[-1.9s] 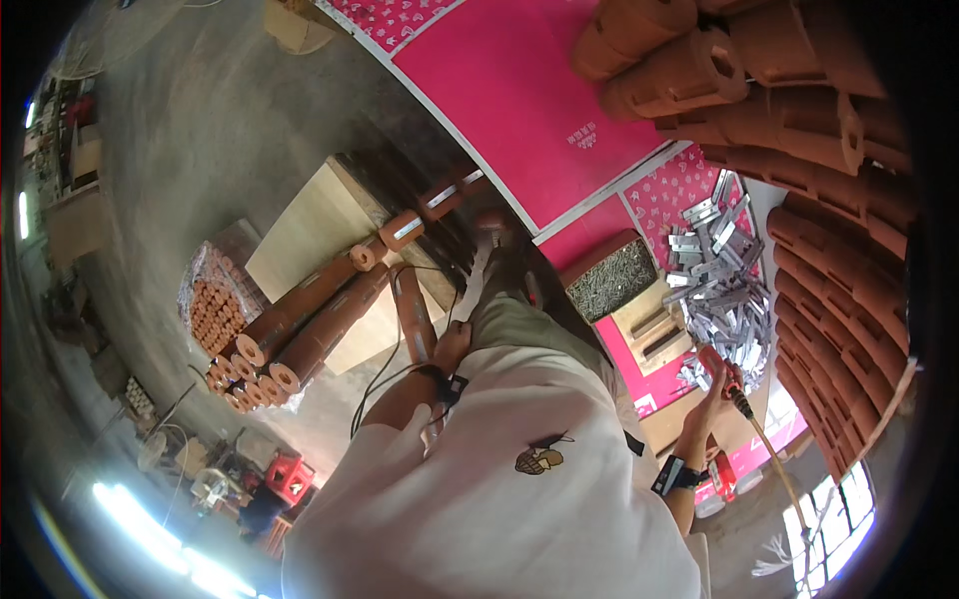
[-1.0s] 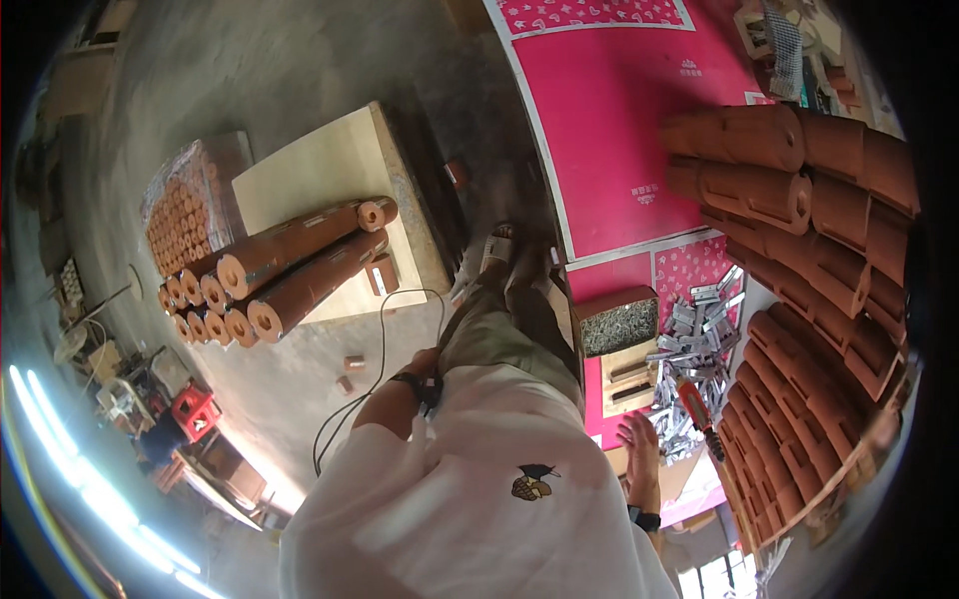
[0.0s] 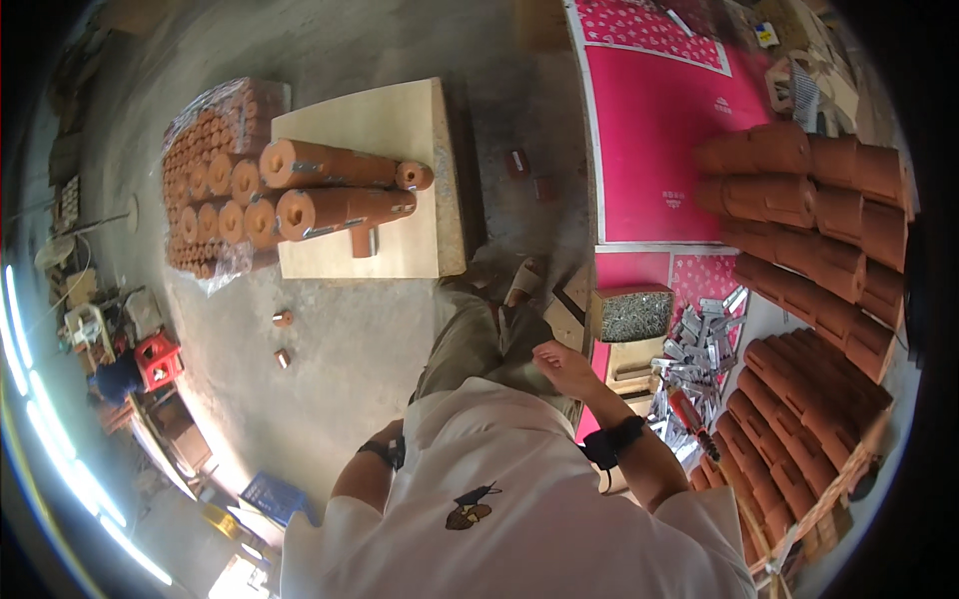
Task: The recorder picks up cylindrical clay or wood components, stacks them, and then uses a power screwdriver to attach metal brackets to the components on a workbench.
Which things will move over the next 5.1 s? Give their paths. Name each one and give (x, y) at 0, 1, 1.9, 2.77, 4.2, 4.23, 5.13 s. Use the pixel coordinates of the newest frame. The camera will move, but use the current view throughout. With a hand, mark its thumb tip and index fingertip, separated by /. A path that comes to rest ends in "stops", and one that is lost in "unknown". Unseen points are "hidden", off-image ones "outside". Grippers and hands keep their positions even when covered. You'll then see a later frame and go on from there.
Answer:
brown cylinder with metal brackets: hidden hidden (618, 253) (486, 319) (453, 351) (452, 352) (441, 369)
brown cylinder with metal brackets: (517, 162) (517, 162) (517, 162) (517, 162) (403, 173) stops
brown cylinder with metal brackets: (544, 189) (544, 189) (544, 189) (544, 189) (544, 189) (544, 189) (602, 169)
left hand: (410, 419)/(414, 419) (353, 436)/(349, 434) (413, 354)/(410, 343) (491, 333)/(477, 306) (465, 366)/(444, 334) (465, 366)/(444, 334) (454, 377)/(446, 365)
right hand: (534, 361)/(536, 353) (539, 338)/(541, 344) (609, 255)/(618, 252) (527, 202)/(537, 194) (407, 194)/(409, 151) (409, 194)/(409, 151) (597, 178)/(619, 161)

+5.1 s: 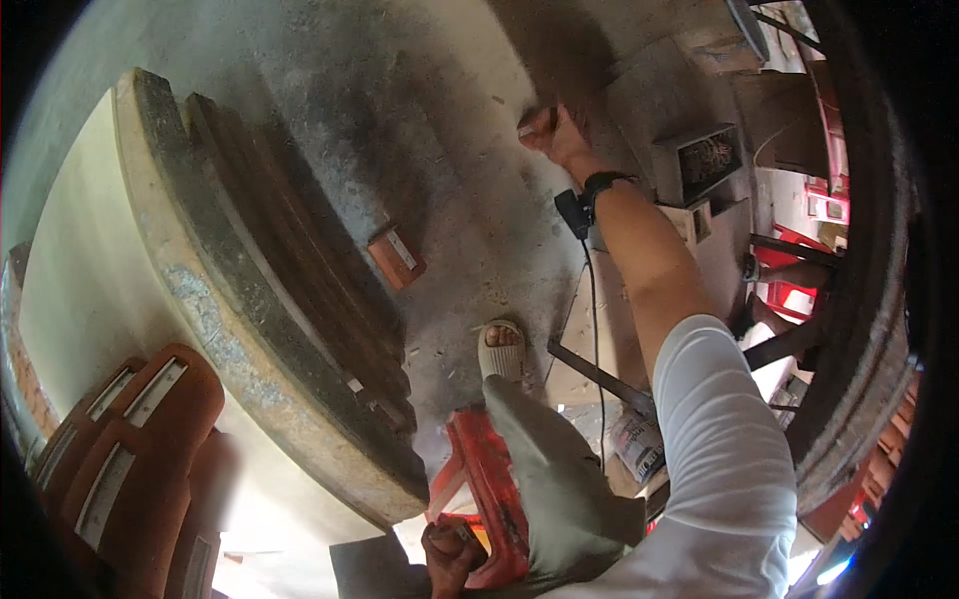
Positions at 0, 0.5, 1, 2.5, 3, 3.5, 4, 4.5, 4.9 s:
brown cylinder with metal brackets: (447, 538) (449, 537) (445, 556) outside outside outside outside hidden hidden
brown cylinder with metal brackets: (536, 126) (489, 155) hidden hidden hidden hidden hidden hidden hidden
brown cylinder with metal brackets: (396, 256) (396, 256) hidden (384, 240) hidden hidden hidden hidden hidden
left hand: (471, 543)/(448, 524) (475, 537)/(431, 521) (477, 561)/(407, 550) outside (405, 594)/outside (402, 598)/outside outside outside outside
right hand: (531, 144)/(555, 104) (517, 150)/(494, 159) unknown

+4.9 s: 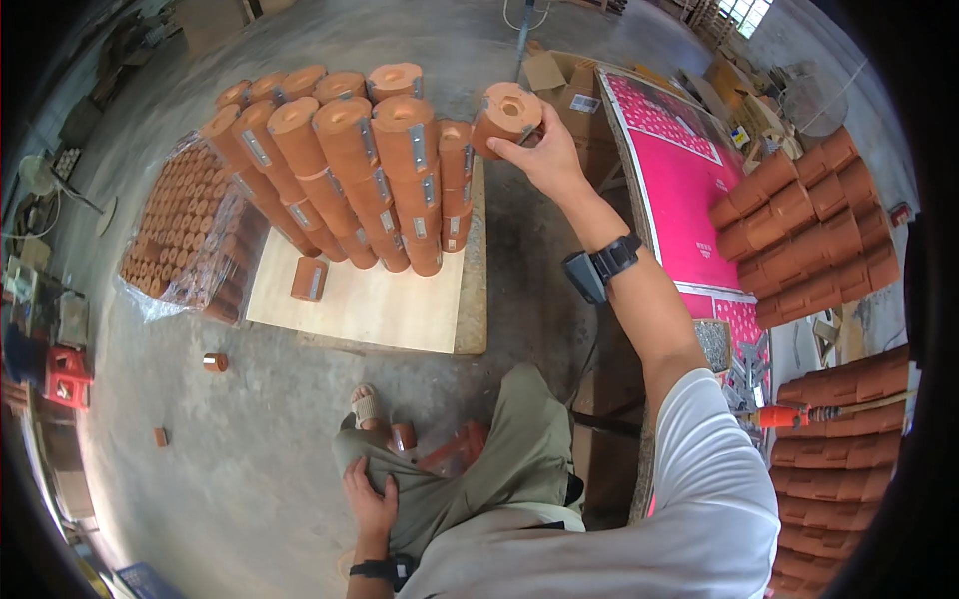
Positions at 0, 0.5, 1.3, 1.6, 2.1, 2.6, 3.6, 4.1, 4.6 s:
brown cylinder with metal brackets: (506, 120) (471, 98) (459, 95) (459, 95) (459, 95) hidden hidden hidden hidden
brown cylinder with metal brackets: (309, 279) (309, 279) (309, 279) (309, 279) (309, 279) (296, 297) (302, 224) (284, 210) (284, 210)
left hand: (390, 479)/(365, 458) (386, 474)/(368, 456) (388, 465)/(371, 451) (383, 468)/(370, 456) (371, 486)/(361, 475) (349, 485)/(343, 477) (268, 528)/(269, 524) (248, 499)/(253, 498) (172, 491)/(176, 495)
right hand: (493, 141)/(521, 98) (463, 118)/(487, 79) (475, 246)/(469, 222) (388, 338)/(382, 312) (325, 290)/(362, 279) (312, 302)/(326, 308) (333, 203)/(327, 226) (286, 259)/(297, 268) (228, 379)/(238, 367)

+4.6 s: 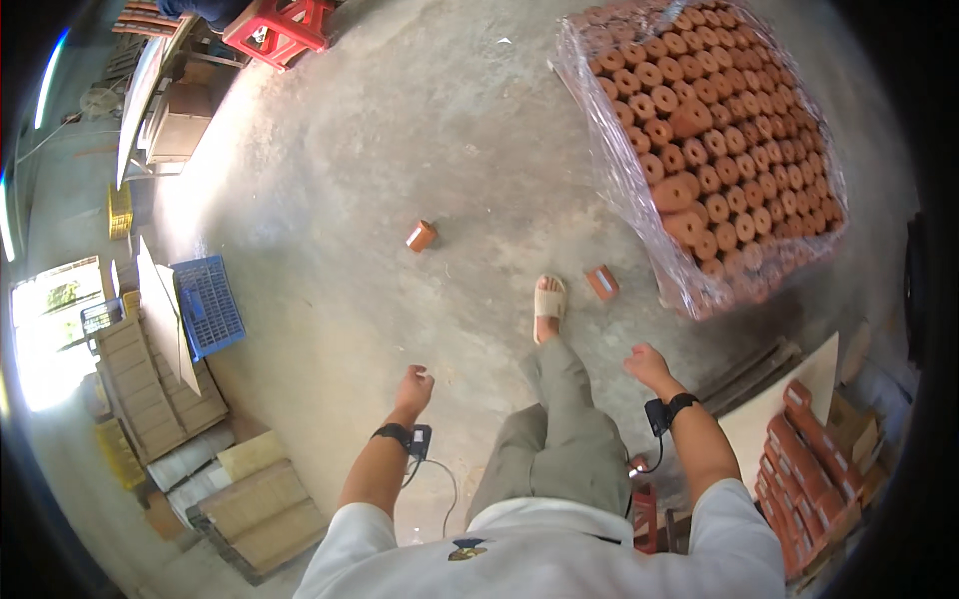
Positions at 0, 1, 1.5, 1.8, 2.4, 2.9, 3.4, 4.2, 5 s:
brown cylinder with metal brackets: (421, 235) (414, 242) (571, 280) (594, 344) (755, 427) (700, 376) (632, 344) (780, 328) (802, 355)
brown cylinder with metal brackets: (602, 282) (593, 280) (572, 325) (557, 396) (672, 477) (626, 449) (539, 433) (703, 380) (740, 403)
brown cylinder with metal brackets: (692, 310) (692, 310) (692, 310) (692, 310) (692, 310) (689, 306) (695, 322) (809, 415) (815, 419)
left hand: (428, 381)/(420, 374) (403, 260)/(382, 249) (512, 276)/(535, 309) (528, 307)/(537, 348) (667, 395)/(642, 446) (621, 395)/(587, 444) (551, 400)/(509, 441) (704, 283)/(682, 336) (743, 286)/(730, 336)
right hand: (623, 366)/(633, 353) (582, 303)/(606, 291) (539, 355)/(559, 321) (535, 413)/(546, 387) (674, 372)/(682, 366) (672, 305)/(684, 309) (673, 314)/(680, 318) (785, 405)/(790, 417) (789, 412)/(796, 426)

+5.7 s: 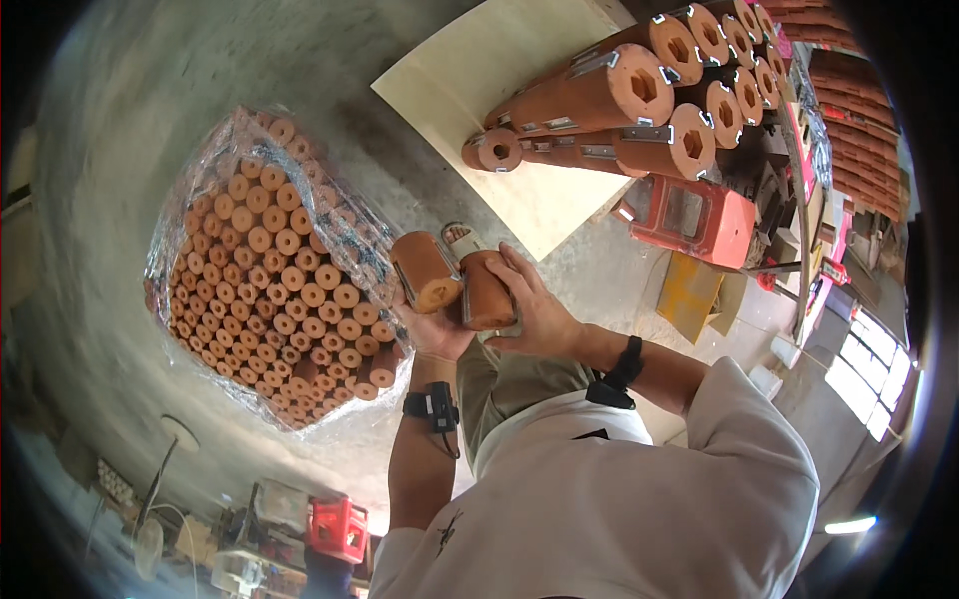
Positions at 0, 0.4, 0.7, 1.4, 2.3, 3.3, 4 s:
brown cylinder with metal brackets: (426, 271) (431, 259) (426, 269) (440, 331) (475, 251) (476, 184) (372, 58)
brown cylinder with metal brackets: (487, 289) (503, 275) (522, 212) (516, 157) (518, 153) hidden hidden
left hand: (391, 284)/(440, 257) (405, 265)/(452, 242) (395, 277)/(458, 261) (411, 333)/(460, 331) (444, 247)/(493, 250) (514, 201)/(477, 141) (440, 239)/(412, 219)
right hand: (492, 344)/(492, 260) (505, 314)/(506, 250) (513, 254)/(540, 194) (499, 183)/(542, 146) (506, 304)/(524, 223) (512, 247)/(555, 184) (602, 283)/(598, 289)

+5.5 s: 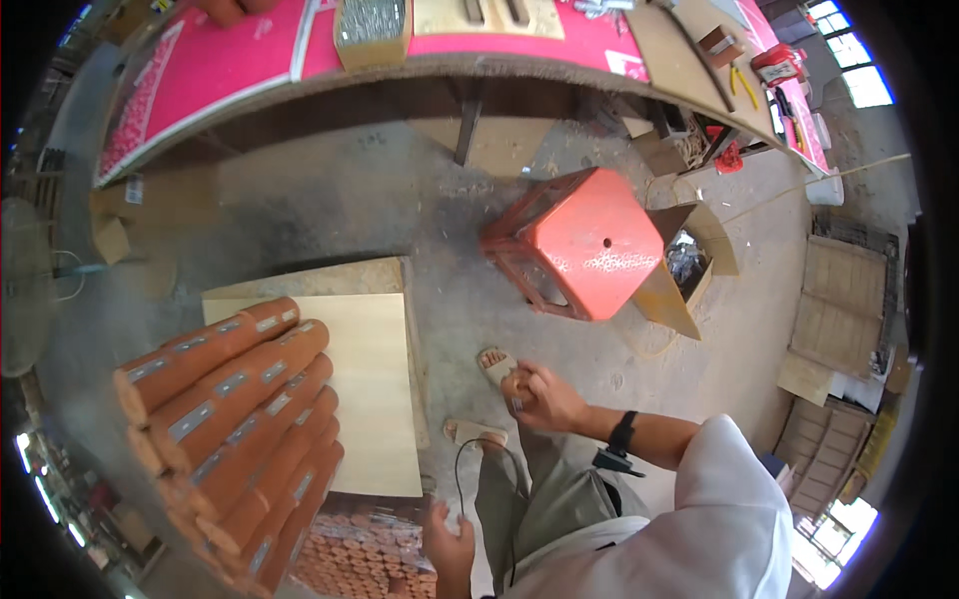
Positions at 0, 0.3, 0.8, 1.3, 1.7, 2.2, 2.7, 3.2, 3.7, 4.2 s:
brown cylinder with metal brackets: (520, 389) (491, 520) (362, 579) (269, 581) (261, 570) (264, 563) (256, 571) (256, 571) hidden hidden
left hand: (469, 516)/(441, 505) (529, 516)/(463, 484) (405, 556)/(359, 553) (290, 554)/(262, 553) (286, 542)/(255, 537) (288, 532)/(255, 528) (312, 536)/(310, 530) (425, 476)/(427, 474) (479, 399)/(475, 398) (511, 262)/(505, 265)
right hand: (519, 414)/(519, 380) (513, 537)/(498, 509) (527, 463)/(521, 439) (624, 418)/(625, 408) (611, 440)/(614, 431) (611, 446)/(612, 438) (607, 462)/(611, 452) (632, 430)/(633, 427) (662, 375)/(658, 379) (689, 322)/(688, 324)

